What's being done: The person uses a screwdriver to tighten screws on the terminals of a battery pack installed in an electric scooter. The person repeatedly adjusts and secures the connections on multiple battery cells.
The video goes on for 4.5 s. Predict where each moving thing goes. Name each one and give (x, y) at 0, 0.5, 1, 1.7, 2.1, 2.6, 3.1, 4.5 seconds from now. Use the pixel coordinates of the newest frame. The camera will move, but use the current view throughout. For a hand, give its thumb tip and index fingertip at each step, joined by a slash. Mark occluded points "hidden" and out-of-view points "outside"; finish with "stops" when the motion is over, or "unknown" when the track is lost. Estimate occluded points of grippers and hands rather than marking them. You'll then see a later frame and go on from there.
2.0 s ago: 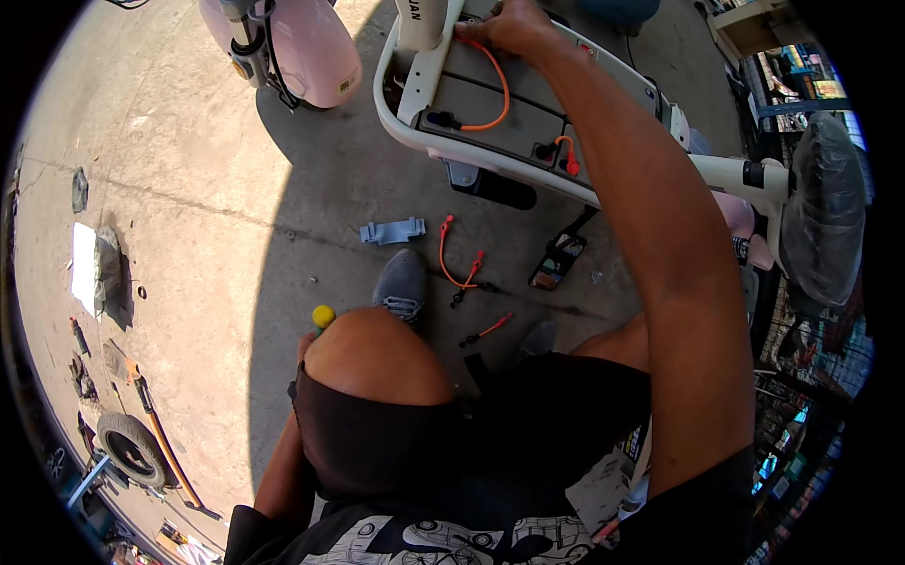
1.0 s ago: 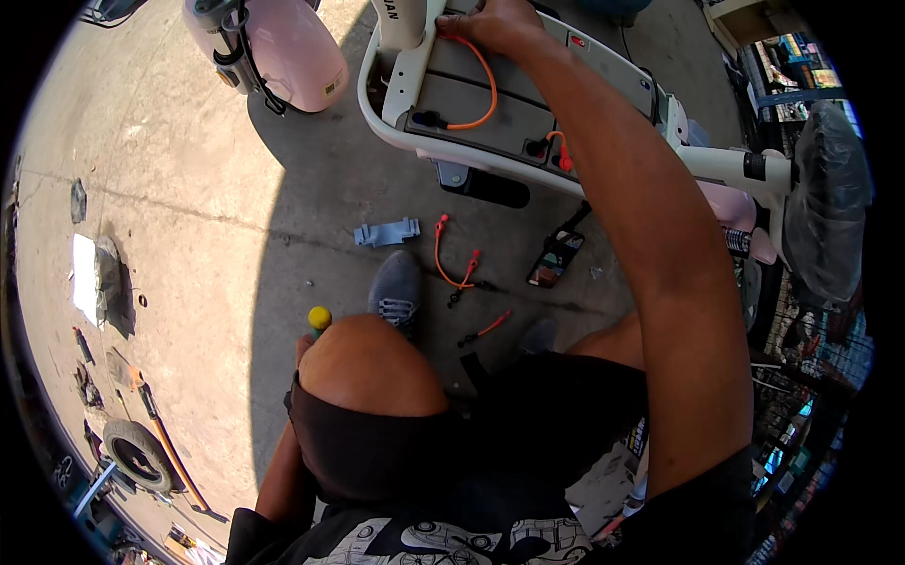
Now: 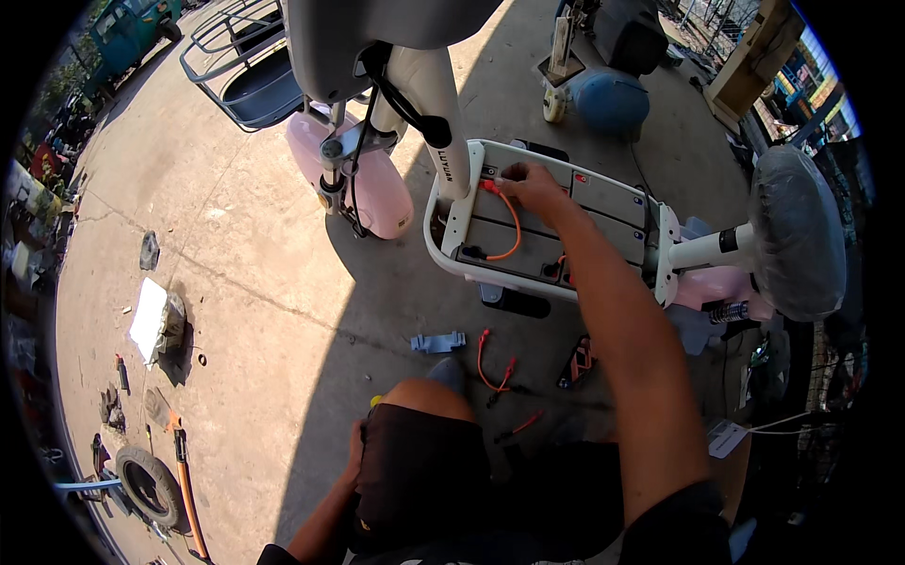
short orange battery cable: (522, 427) (522, 427) (522, 427) (522, 427) (505, 421) (508, 424) (503, 423) (514, 423)
right hand: (489, 184)/(501, 182) (501, 252)/(514, 217) (501, 265)/(512, 238) (523, 381)/(522, 382) (514, 394)/(514, 398) (507, 409)/(508, 410) (504, 407)/(508, 407) (519, 415)/(521, 419)

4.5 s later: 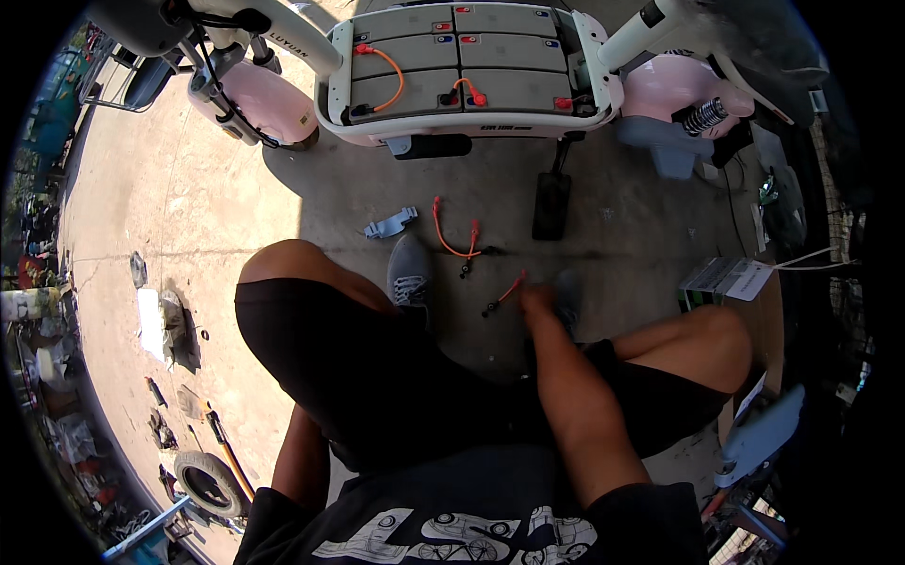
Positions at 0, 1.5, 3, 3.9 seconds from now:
green screwdriver with yellow cap: hidden (370, 38) (440, 171) (456, 167)
short orange battery cable: (506, 294) (503, 204) (477, 225) (503, 225)
left hand: (331, 340)/(334, 347) (409, 66)/(394, 88) (435, 212)/(424, 206) (443, 202)/(442, 172)
right hand: (513, 286)/(518, 290) (482, 207)/(472, 208) (456, 217)/(450, 228) (463, 201)/(451, 213)

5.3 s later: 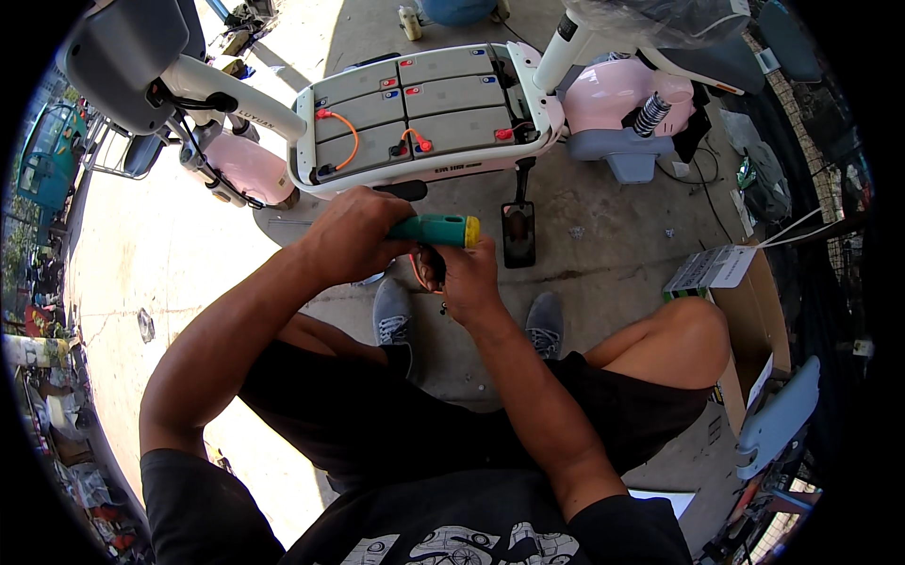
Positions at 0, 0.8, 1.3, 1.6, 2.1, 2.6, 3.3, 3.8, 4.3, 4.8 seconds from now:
green screwdriver with yellow cap: (424, 229) (427, 235) (425, 237) (424, 231) (412, 216) (410, 215) (387, 195) (319, 187) (307, 183) (286, 171)
short orange battery cable: (421, 261) (423, 259) (421, 259) (420, 256) (415, 251) (414, 248) (408, 234) (396, 241) (389, 245) (388, 247)
left hand: (405, 249)/(401, 229) (404, 252)/(390, 236) (401, 253)/(387, 238) (405, 254)/(389, 236) (404, 244)/(390, 229) (402, 242)/(386, 232) (388, 225)/(368, 215) (355, 201)/(334, 211) (343, 197)/(321, 210) (322, 185)/(312, 195)
right hand: (428, 229)/(424, 245) (427, 234)/(423, 248) (429, 232)/(422, 250) (431, 228)/(424, 249) (428, 223)/(420, 238) (428, 222)/(418, 233) (430, 219)/(414, 235) (416, 226)/(402, 241) (409, 231)/(397, 247) (408, 232)/(397, 250)

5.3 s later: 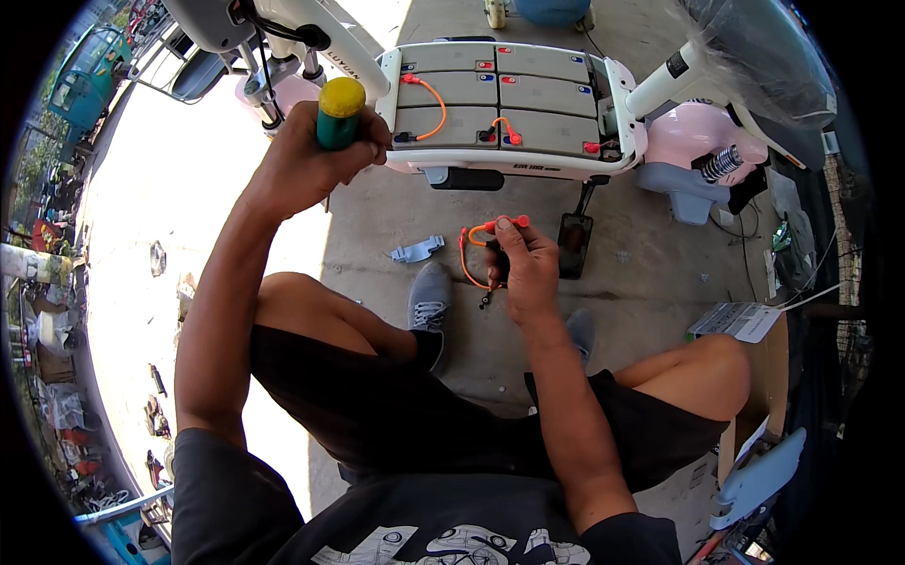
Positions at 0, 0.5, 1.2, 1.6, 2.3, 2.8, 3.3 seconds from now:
green screwdriver with yellow cap: (337, 121) (299, 246) (362, 309) (360, 301) (295, 194) (505, 174) (520, 242)
short orange battery cable: (479, 230) (492, 230) (513, 234) (507, 237) (468, 245) (501, 214) (509, 270)
left hand: (376, 149)/(381, 140) (314, 240)/(316, 247) (369, 314)/(358, 308) (365, 309)/(358, 302) (331, 197)/(331, 196) (505, 211)/(497, 202) (512, 265)/(518, 240)
right hand: (502, 219)/(488, 232) (515, 216)/(501, 228) (524, 220)/(518, 234) (524, 229)/(513, 241) (486, 236)/(474, 248) (519, 218)/(502, 221) (513, 229)/(504, 223)

